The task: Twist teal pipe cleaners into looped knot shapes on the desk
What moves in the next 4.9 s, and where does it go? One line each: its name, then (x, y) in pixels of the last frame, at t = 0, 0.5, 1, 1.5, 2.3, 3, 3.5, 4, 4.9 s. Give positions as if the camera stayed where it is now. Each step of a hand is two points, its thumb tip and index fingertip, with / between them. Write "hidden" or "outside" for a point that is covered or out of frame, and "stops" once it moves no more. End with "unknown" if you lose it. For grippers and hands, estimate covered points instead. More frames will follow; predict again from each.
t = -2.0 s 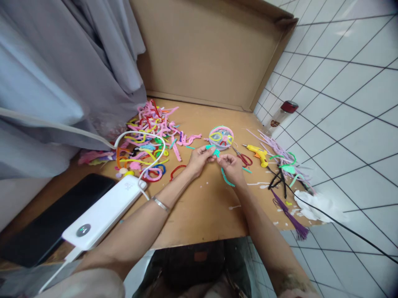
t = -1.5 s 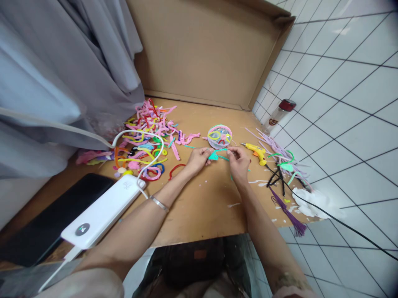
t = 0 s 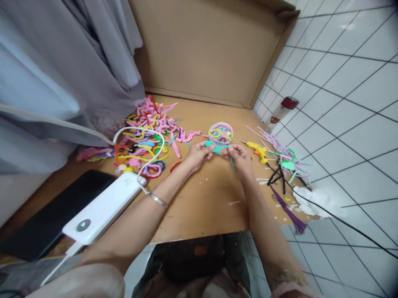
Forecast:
teal pipe cleaner: (215, 147) (212, 144) (209, 137) (221, 155) (213, 152) (213, 162) (212, 169) (212, 161) (225, 151)
teal pipe cleaner: (232, 161) (236, 176) (212, 186) (222, 184) (222, 184) (222, 184) (222, 184) (222, 184) (197, 178)
left hand: (218, 146)/(214, 148) (213, 141)/(209, 145) (214, 137)/(211, 135) (225, 153)/(220, 154) (210, 151)/(206, 150) (208, 148)/(208, 148) (208, 147)/(206, 147) (200, 141)/(197, 139) (202, 141)/(200, 137)
right hand: (226, 147)/(227, 150) (235, 147)/(234, 150) (214, 184)/(208, 178) (221, 154)/(222, 157) (228, 154)/(229, 155) (219, 192)/(220, 198) (216, 221)/(203, 222) (235, 202)/(233, 186) (203, 162)/(202, 161)

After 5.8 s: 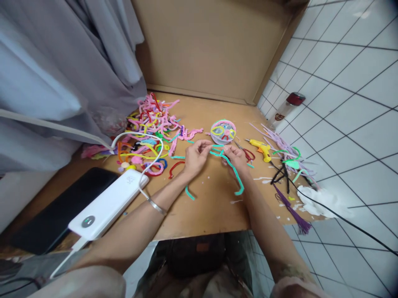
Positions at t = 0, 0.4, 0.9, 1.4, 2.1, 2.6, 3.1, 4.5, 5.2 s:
teal pipe cleaner: (228, 161) (224, 162) (218, 161) (221, 153) (214, 141) (216, 141) (212, 143) (211, 149) (210, 148)
left hand: (213, 148)/(211, 145) (218, 150)/(212, 152) (210, 145)/(209, 148) (214, 146)/(215, 149) (217, 151)/(215, 153) (222, 153)/(220, 151) (217, 150)/(214, 154) (219, 152)/(213, 157) (215, 151)/(207, 157)
right hand: (224, 146)/(224, 153) (218, 150)/(222, 150) (221, 153)/(224, 155) (220, 157)/(222, 157) (225, 145)/(229, 148) (220, 149)/(222, 154) (217, 151)/(216, 150) (222, 150)/(218, 154) (219, 151)/(216, 154)

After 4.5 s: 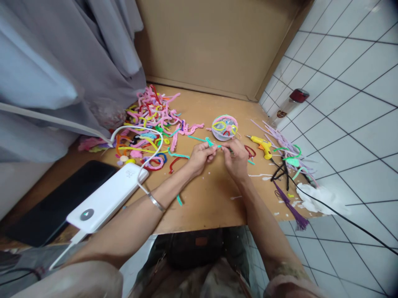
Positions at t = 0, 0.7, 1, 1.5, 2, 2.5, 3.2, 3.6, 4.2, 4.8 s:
teal pipe cleaner: (213, 145) (212, 143) (210, 142) (207, 142) (209, 142) (211, 143) (216, 137) (215, 136) (218, 134) (220, 130)
left hand: (221, 147)/(215, 152) (217, 146)/(209, 153) (213, 146)/(207, 150) (213, 144)/(205, 148) (216, 146)/(209, 151) (219, 149)/(211, 153) (219, 146)/(216, 145) (219, 148)/(218, 149) (216, 149)/(219, 150) (213, 145)/(213, 147)
right hand: (223, 146)/(220, 150) (220, 147)/(218, 149) (215, 148)/(217, 154) (220, 148)/(218, 154) (219, 147)/(216, 149) (219, 150)/(219, 155) (221, 149)/(218, 146) (220, 147)/(218, 148) (223, 148)/(220, 150) (228, 143)/(225, 146)

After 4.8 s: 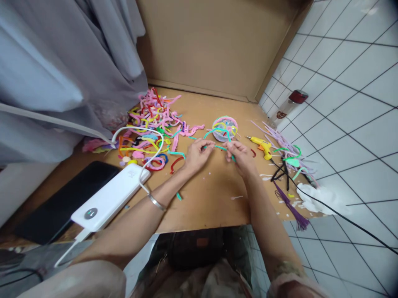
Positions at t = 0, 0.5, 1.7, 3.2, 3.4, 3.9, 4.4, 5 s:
teal pipe cleaner: (221, 132) (218, 140) (224, 148) (219, 145) stops
left hand: (213, 146)/(214, 148) (184, 123)/(188, 136) (215, 146)/(215, 150) (210, 144)/(211, 144) (211, 146)/(214, 145) (207, 146)/(210, 146) (212, 144)/(213, 147) (212, 143)/(212, 145)
right hand: (228, 143)/(226, 147) (245, 139)/(247, 144) (232, 143)/(234, 150) (224, 149)/(223, 150) (222, 150)/(223, 152) (225, 151)/(225, 151) (229, 143)/(233, 145) (227, 145)/(231, 146)

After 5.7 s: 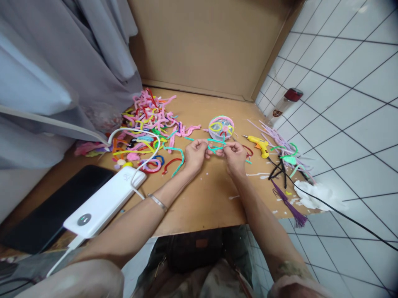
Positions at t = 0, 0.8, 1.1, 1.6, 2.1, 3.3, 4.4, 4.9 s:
teal pipe cleaner: (216, 144) (216, 148) (216, 149) (216, 150) (214, 148) (216, 154) (222, 145) (220, 150)
left hand: (210, 140)/(208, 143) (208, 140)/(208, 143) (210, 140)/(210, 144) (208, 141)/(209, 144) (207, 142)/(208, 144) (214, 144)/(214, 148) (219, 148)/(217, 148) (217, 154)/(221, 147)
right hand: (224, 145)/(226, 145) (224, 145)/(226, 145) (223, 144)/(224, 146) (223, 146)/(225, 147) (219, 144)/(224, 149) (217, 146)/(218, 148) (218, 147)/(223, 152) (220, 145)/(225, 150)

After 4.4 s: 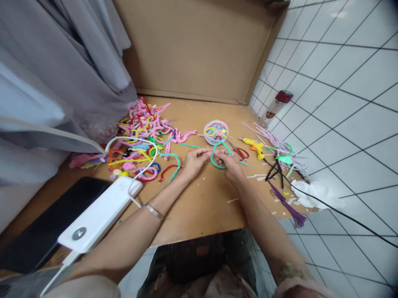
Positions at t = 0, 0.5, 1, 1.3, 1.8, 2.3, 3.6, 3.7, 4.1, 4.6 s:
teal pipe cleaner: (217, 149) (215, 154) (210, 153) (210, 155) (212, 156) (212, 155) (211, 155) stops
right hand: (213, 151)/(218, 156) (215, 149)/(220, 154) (208, 159)/(213, 162) (209, 159)/(212, 161) (217, 151)/(216, 154) (220, 150)/(217, 155) (217, 155)/(216, 159) (217, 155)/(216, 159) (220, 150)/(219, 153) (216, 151)/(217, 152)

